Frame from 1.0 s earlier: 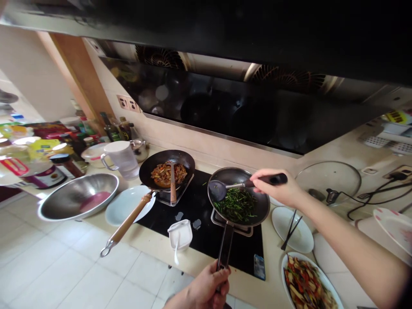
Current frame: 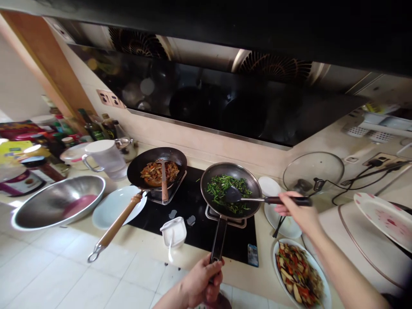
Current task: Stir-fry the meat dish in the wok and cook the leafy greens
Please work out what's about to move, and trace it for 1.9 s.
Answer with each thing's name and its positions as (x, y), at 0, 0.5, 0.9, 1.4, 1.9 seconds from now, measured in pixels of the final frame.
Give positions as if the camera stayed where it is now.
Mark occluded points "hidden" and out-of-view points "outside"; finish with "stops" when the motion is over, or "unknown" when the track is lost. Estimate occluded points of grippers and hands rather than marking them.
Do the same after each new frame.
black spatula with metal shaft: (264, 199) (263, 199) (262, 199) (267, 209) (272, 239)

